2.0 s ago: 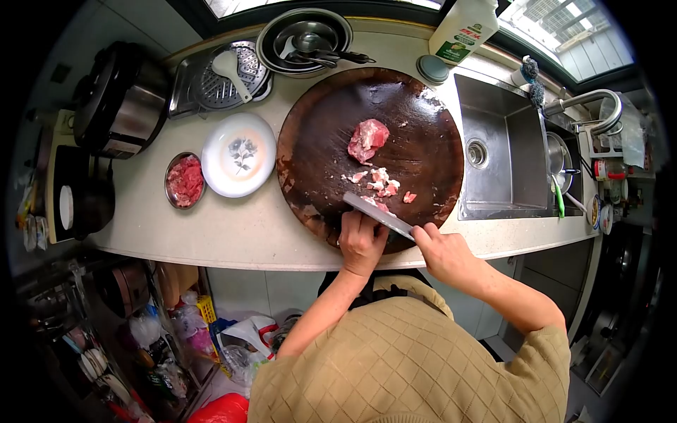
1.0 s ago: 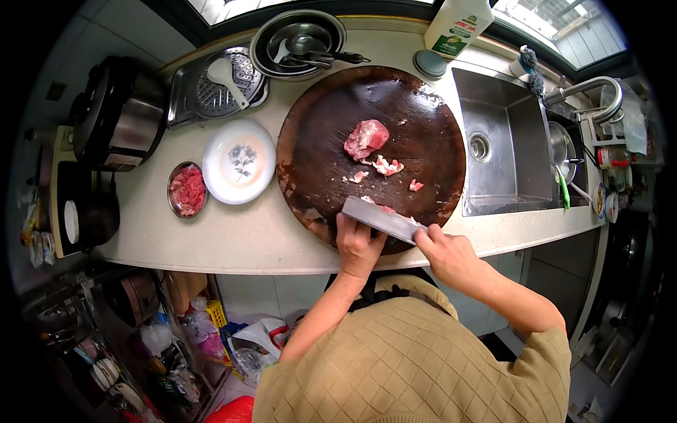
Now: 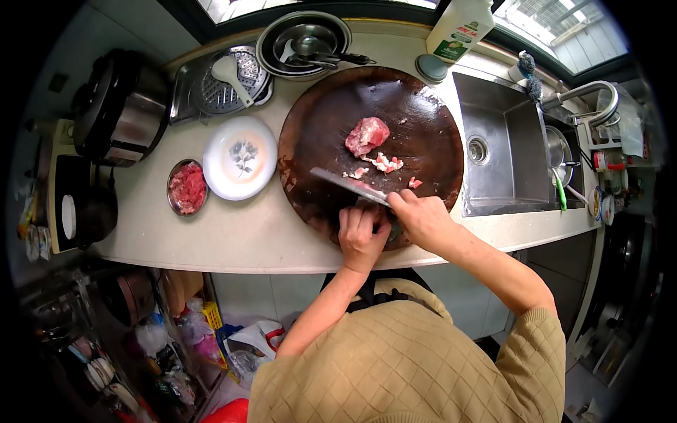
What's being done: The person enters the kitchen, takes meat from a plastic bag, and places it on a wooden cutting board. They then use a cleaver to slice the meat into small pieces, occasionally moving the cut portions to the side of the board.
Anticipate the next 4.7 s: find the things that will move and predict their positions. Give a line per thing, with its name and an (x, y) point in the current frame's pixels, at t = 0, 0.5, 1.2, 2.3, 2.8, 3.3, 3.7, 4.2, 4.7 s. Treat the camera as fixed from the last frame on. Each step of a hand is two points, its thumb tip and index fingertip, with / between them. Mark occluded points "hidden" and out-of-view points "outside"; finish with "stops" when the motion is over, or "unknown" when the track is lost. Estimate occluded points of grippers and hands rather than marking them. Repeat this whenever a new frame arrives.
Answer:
steel cleaver: (353, 187) (335, 195) (386, 209) (388, 205) (388, 181) (339, 181) (372, 186) (365, 193) (349, 161)
small chunk of raw pork: (367, 204) hidden hidden hidden (378, 195) (376, 198) (375, 200) (377, 196) (378, 192)
left hand: (378, 215)/(377, 206) (379, 217)/(378, 203) (380, 212)/(375, 196) (381, 207)/(375, 192) (375, 206)/(377, 198) (378, 202)/(377, 193) (371, 205)/(366, 196) (378, 197)/(373, 185) (373, 195)/(373, 192)
right hand: (403, 218)/(396, 206) (389, 218)/(383, 203) (434, 232)/(427, 218) (434, 227)/(426, 214) (433, 208)/(429, 198) (397, 201)/(392, 190) (422, 212)/(417, 200) (420, 220)/(415, 208) (396, 191)/(393, 175)

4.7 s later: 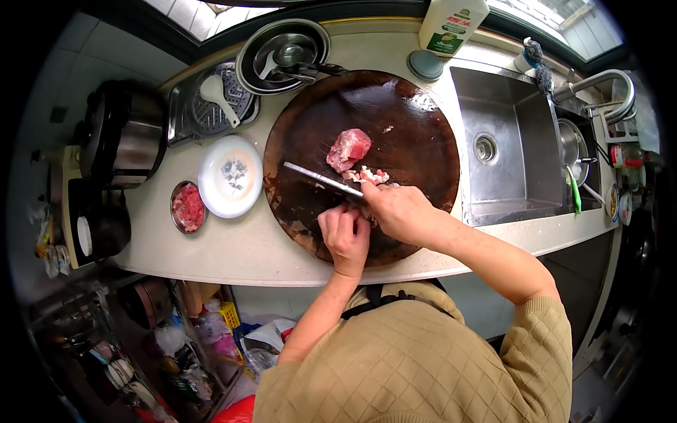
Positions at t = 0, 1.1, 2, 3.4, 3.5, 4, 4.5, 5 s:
steel cleaver: (326, 182) (330, 203) (370, 224) (325, 207) (311, 203) (353, 220) (325, 186) (364, 220)
right hand: (378, 210)/(374, 194) (389, 235)/(382, 221) (417, 253)/(412, 243) (386, 225)/(380, 217) (371, 218)/(366, 208) (413, 244)/(405, 235) (377, 209)/(375, 196) (420, 241)/(416, 231)

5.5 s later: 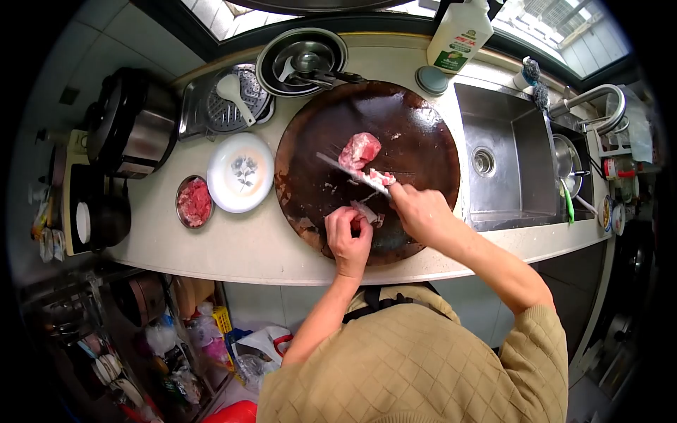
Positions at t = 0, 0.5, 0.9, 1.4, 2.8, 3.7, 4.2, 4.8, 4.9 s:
steel cleaver: (355, 177) (343, 207) (341, 197) (338, 192) (327, 211) (372, 225) (369, 208) (378, 212) (379, 229)
small chunk of raw pork: (366, 213) (363, 213) (361, 214) hidden hidden hidden (372, 224) (376, 225) hidden
left hand: (360, 218)/(358, 212) (366, 215)/(359, 209) (362, 221)/(359, 216) (362, 219)/(361, 217) (375, 229)/(370, 224) (377, 228)/(372, 222) (379, 228)/(375, 223) stops
right hand: (400, 210)/(398, 199) (396, 230)/(390, 218) (388, 222)/(387, 211) (381, 220)/(381, 209) (383, 230)/(378, 218) (423, 246)/(415, 234) (414, 234)/(404, 222) (418, 238)/(412, 228) (427, 250)/(416, 237)

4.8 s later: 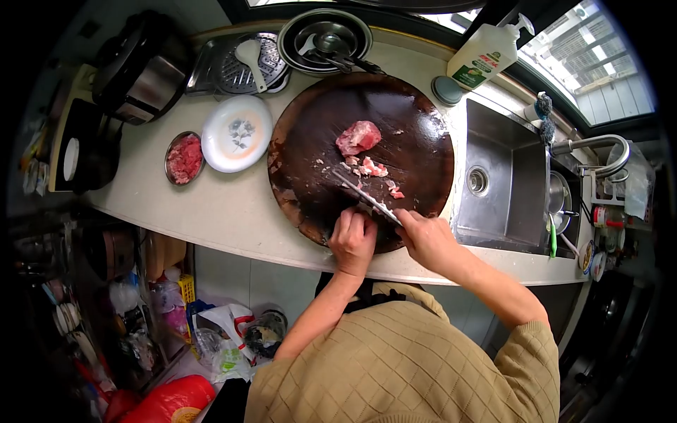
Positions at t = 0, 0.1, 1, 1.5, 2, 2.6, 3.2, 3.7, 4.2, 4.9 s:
steel cleaver: (368, 199) (366, 216) (366, 215) (362, 216) (345, 194) (385, 210) (406, 220) (412, 195) (407, 232) (410, 182)
large chunk of raw pork: (359, 137) (359, 137) (359, 137) (359, 137) (359, 137) (359, 137) (367, 135) (349, 126) stops
small chunk of raw pork: (365, 208) hidden hidden hidden (351, 208) (352, 206) (352, 206) (352, 206) (352, 206) (370, 211)
left hand: (367, 217)/(364, 214) (370, 216)/(364, 211) (370, 212)/(363, 211) (368, 216)/(361, 207) (347, 212)/(345, 214) (439, 239)/(426, 190) (363, 146)/(365, 124) (417, 182)/(406, 150) (335, 154)/(338, 146) (355, 217)/(345, 204)
right hand: (403, 233)/(399, 221) (410, 247)/(402, 231) (408, 243)/(401, 229) (412, 239)/(406, 229) (393, 213)/(385, 199) (429, 222)/(432, 218) (455, 224)/(453, 220) (434, 212)/(438, 210) (453, 231)/(446, 226) (432, 226)/(429, 217)

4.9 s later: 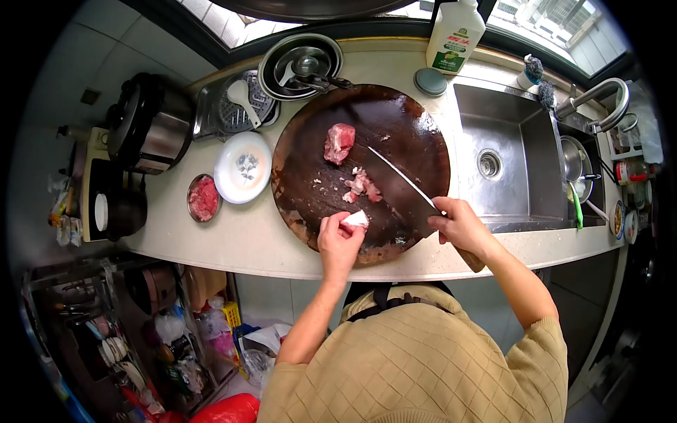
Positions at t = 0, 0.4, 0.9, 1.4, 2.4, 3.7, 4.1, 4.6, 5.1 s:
steel cleaver: (401, 184) (389, 183) (347, 214) (317, 202) (362, 219) (363, 221) (327, 196) (320, 209) (362, 153)
small chunk of raw pork: (354, 221) (350, 212) (355, 201) (354, 205) (352, 210) (357, 212) (358, 216) (360, 219) (361, 222)
left hand: (359, 227)/(347, 216) (362, 235)/(360, 229) (367, 221)/(359, 202) (368, 220)/(361, 209) (367, 220)/(360, 211) (361, 222)/(355, 211) (362, 221)/(359, 215) (363, 223)/(359, 216) (398, 235)/(398, 224)
right hand: (431, 223)/(427, 215) (420, 227)/(414, 211) (401, 248)/(387, 225) (374, 220)/(365, 207) (412, 241)/(398, 227) (418, 238)/(404, 227) (379, 217)/(365, 203) (377, 223)/(365, 211) (395, 191)/(395, 176)

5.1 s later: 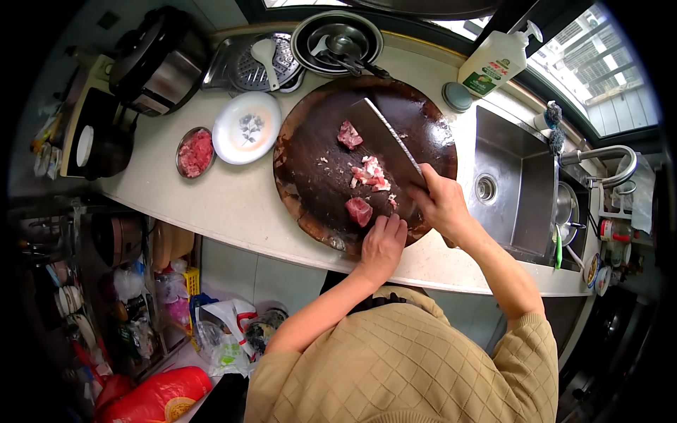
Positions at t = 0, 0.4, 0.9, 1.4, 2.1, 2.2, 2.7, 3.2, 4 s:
steel cleaver: (389, 144) (410, 156) (346, 206) (330, 201) (340, 204) (322, 201) (362, 211) (353, 203) (362, 213)
left hand: (398, 234)/(401, 223) (374, 175)/(374, 173) (366, 215)/(358, 206) (369, 211)/(360, 201) (367, 212)/(358, 198) (367, 212)/(359, 200) (366, 213)/(358, 198) (362, 217)/(361, 210) (368, 215)/(362, 206)
right hand: (412, 190)/(415, 175) (425, 204)/(431, 192) (398, 236)/(386, 216) (384, 230)/(372, 209) (394, 226)/(379, 206) (376, 220)/(365, 202) (405, 229)/(389, 209) (398, 227)/(383, 206) (402, 241)/(392, 221)

